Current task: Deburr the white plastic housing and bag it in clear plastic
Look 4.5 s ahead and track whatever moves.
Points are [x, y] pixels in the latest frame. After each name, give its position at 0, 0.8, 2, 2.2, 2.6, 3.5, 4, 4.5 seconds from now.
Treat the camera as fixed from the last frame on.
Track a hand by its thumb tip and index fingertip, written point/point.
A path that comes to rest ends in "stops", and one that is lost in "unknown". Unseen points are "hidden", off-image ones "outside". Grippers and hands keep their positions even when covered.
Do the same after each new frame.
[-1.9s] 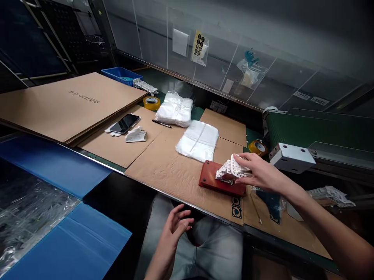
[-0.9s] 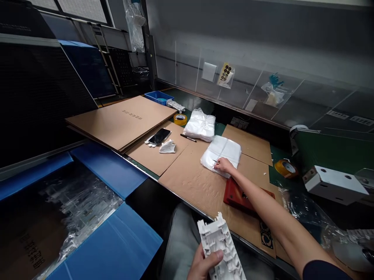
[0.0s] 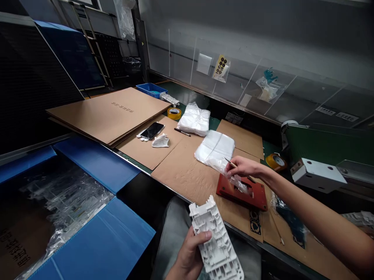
white plastic housing: [215, 241] [211, 241] [218, 254] [212, 265] [208, 265] [212, 267] [206, 268] [200, 245]
clear plastic bag: [238, 181] [241, 210] [232, 234] [231, 238] [210, 246] [213, 278] [207, 273] [210, 263]
cream-handled deburring knife: [234, 165] [268, 245] outside outside [239, 269] [238, 277] [234, 278] [240, 269]
left hand: [211, 232]/[213, 220] [212, 229]/[206, 222] [219, 234]/[214, 228] [202, 234]/[204, 240] [192, 242]/[189, 250] [200, 251]/[202, 257] [198, 251]/[200, 253] [225, 256]/[228, 265]
right hand: [225, 176]/[227, 176] [258, 220]/[255, 225] outside outside [223, 272]/[225, 269] [217, 261]/[219, 257] [218, 273]/[218, 265] [228, 268]/[228, 262]

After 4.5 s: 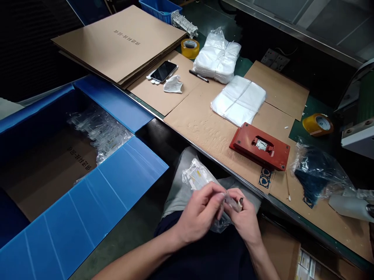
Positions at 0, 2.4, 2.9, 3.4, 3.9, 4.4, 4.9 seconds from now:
white plastic housing: [369, 194] [369, 194] outside [373, 267] [225, 202] [226, 191] [221, 191]
cream-handled deburring knife: [235, 204] outside outside outside [283, 179] [282, 189] [272, 191]
right hand: [224, 201]/[225, 197] outside outside outside [274, 176]/[262, 163] [261, 183]/[258, 174] [258, 179]/[251, 173]

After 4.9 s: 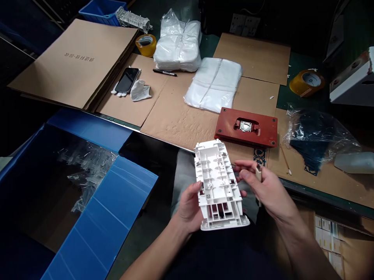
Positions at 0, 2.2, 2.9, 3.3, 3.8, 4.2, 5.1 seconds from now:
white plastic housing: [219, 185] hidden [217, 196] [227, 194] [235, 189] [234, 189] [248, 221]
cream-handled deburring knife: [258, 179] hidden [280, 163] [286, 150] outside outside [343, 175]
long wooden cotton swab: [286, 160] [286, 160] hidden hidden outside outside [294, 166]

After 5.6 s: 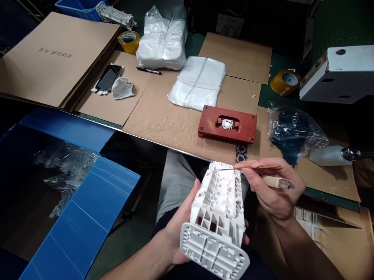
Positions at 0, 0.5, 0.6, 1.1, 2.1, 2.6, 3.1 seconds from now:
white plastic housing: [217, 216] [216, 214] [214, 214] [217, 206] [212, 194] [217, 179] [216, 183]
cream-handled deburring knife: [276, 183] [264, 195] [269, 194] [285, 196] [318, 181] [307, 164] hidden
long wooden cotton swab: [243, 167] [243, 177] [244, 175] [253, 176] [304, 177] [294, 171] hidden
left hand: [198, 180]/[244, 209] [196, 178]/[242, 204] [195, 178]/[241, 202] [199, 181]/[237, 196] [198, 189]/[219, 181] [228, 209]/[210, 164] [229, 213]/[214, 167]
right hand: [243, 172]/[250, 169] [237, 182]/[245, 177] [241, 182]/[251, 178] [250, 179]/[261, 180] [308, 166]/[307, 164] [301, 161]/[305, 161] unknown

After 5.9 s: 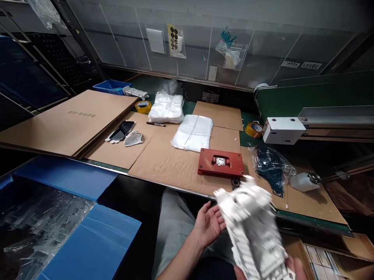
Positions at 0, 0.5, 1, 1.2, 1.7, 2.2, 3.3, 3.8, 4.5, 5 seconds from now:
white plastic housing: [254, 232] [221, 219] [214, 214] [221, 213] [216, 212] [219, 208] [216, 212] [217, 214] [218, 215] [220, 216]
grey metal plate with yellow strips: hidden hidden hidden [209, 211] [206, 206] [211, 200] [220, 202] [220, 202] [226, 201] [225, 205]
left hand: [214, 204]/[225, 205] [214, 201]/[224, 204] [201, 196]/[214, 205] [205, 198]/[209, 201] [205, 202]/[204, 202] [211, 199]/[207, 198] [214, 199]/[205, 181] [216, 206]/[206, 184] [218, 199]/[213, 186] [223, 204]/[209, 184]
right hand: [228, 253]/[268, 239] [222, 239]/[250, 223] [216, 238]/[240, 216] [228, 235]/[234, 213] [235, 231]/[219, 223] [246, 216]/[226, 217] [227, 223]/[228, 203] [226, 229]/[224, 210] [231, 225]/[231, 209] [228, 219]/[225, 207]

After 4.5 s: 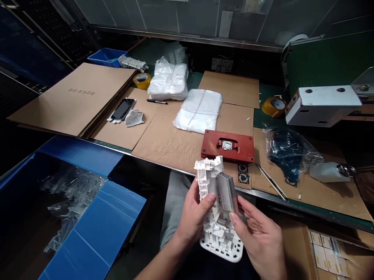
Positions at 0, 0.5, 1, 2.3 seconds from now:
white plastic housing: [216, 207] [218, 208] [218, 210] [202, 210]
grey metal plate with yellow strips: [227, 193] [225, 196] [227, 196] [206, 207]
left hand: [216, 194]/[213, 175] [222, 200]/[209, 172] [218, 195]/[215, 176] [190, 188]/[186, 173]
right hand: [230, 217]/[232, 199] [228, 211]/[225, 197] [230, 214]/[230, 200] [219, 231]/[210, 214]

